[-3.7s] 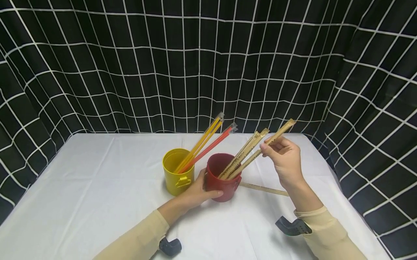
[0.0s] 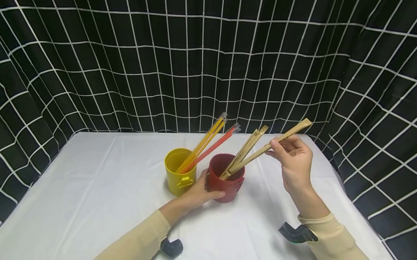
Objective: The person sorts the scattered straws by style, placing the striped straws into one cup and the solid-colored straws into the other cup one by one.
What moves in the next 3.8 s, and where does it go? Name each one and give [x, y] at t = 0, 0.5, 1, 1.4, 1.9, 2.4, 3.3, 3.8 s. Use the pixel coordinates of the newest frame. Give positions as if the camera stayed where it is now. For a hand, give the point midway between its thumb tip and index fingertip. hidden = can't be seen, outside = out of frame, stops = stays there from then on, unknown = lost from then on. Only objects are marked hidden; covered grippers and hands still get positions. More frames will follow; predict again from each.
tan paper-wrapped straw: [266, 148] [258, 153] [253, 155] [252, 156] [250, 157] [247, 159] stops
right hand: [276, 139] [266, 144] [261, 146] [258, 147] [256, 148] [254, 151] [249, 156] [248, 157]

